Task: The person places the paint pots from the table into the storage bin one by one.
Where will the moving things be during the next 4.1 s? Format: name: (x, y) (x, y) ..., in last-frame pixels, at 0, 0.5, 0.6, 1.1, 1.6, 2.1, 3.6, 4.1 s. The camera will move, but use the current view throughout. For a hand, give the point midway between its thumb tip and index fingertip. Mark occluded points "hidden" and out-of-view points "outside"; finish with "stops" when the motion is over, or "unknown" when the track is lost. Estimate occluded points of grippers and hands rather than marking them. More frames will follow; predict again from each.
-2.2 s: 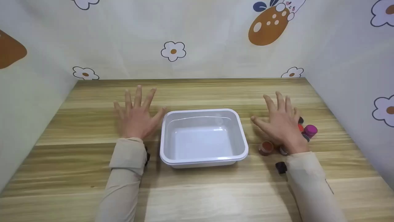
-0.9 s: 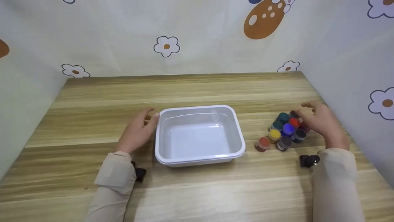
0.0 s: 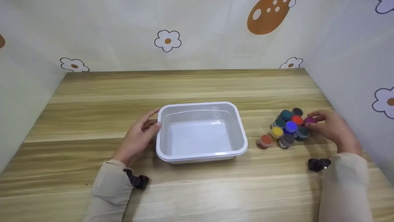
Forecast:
magenta paint pot: (309, 122) (311, 111) (304, 102) (221, 82) (178, 105) (175, 122) (175, 128) (175, 128)
right hand: (304, 123) (304, 110) (297, 102) (217, 84) (173, 109) (171, 128) (183, 115) (237, 93)

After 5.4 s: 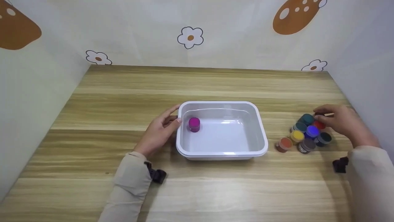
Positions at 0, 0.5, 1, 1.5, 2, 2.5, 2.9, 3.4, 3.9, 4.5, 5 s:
black paint pot: (318, 116) (320, 114) (320, 105) (272, 90) (213, 98) (207, 110) (207, 120) (206, 124) stops
right hand: (311, 116) (312, 116) (313, 103) (267, 91) (210, 100) (202, 113) (203, 123) (202, 128) (202, 123) (243, 91) (296, 102)

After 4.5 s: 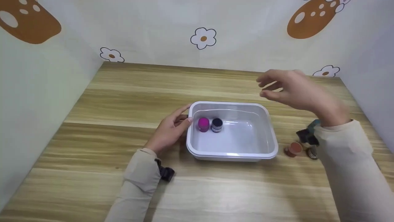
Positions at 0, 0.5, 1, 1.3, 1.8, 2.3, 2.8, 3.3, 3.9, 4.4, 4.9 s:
teal paint pot: (315, 124) (315, 124) (317, 125) (317, 124) (318, 116) (283, 106) (244, 120) (233, 125) (230, 125) stops
right hand: (256, 93) (308, 107) (313, 125) (312, 126) (313, 116) (280, 108) (241, 121) (232, 129) (227, 128) (243, 114) (298, 112)

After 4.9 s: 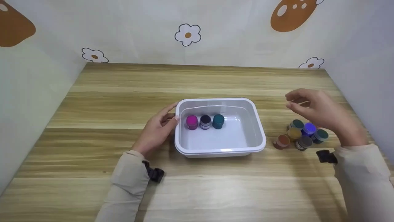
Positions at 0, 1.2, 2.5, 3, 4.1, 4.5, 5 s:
red paint pot: hidden (317, 122) (259, 102) (236, 116) (230, 121) stops
right hand: (284, 105) (312, 124) (256, 104) (231, 119) (226, 123) (235, 110) (285, 103)

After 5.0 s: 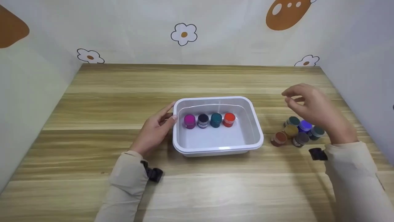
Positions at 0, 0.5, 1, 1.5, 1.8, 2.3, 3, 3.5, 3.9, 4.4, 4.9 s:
blue paint pot: (305, 126) (305, 126) (305, 126) (306, 126) (306, 125) (300, 115) (230, 121) (198, 132) (191, 132) stops
right hand: (281, 100) (306, 120) (302, 127) (303, 126) (305, 125) (300, 115) (228, 123) (195, 132) (188, 136) (188, 133) (223, 111)

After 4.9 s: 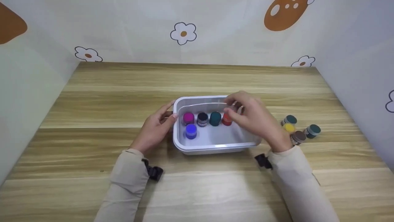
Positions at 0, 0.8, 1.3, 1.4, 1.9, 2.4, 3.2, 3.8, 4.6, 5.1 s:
dark green paint pot: (312, 131) (312, 131) (312, 131) (313, 131) (313, 131) (318, 120) (225, 119) (206, 128) stops
right hand: (223, 110) (306, 116) (311, 126) (310, 129) (309, 130) (312, 119) (222, 121) (201, 130) (203, 126) (249, 107)

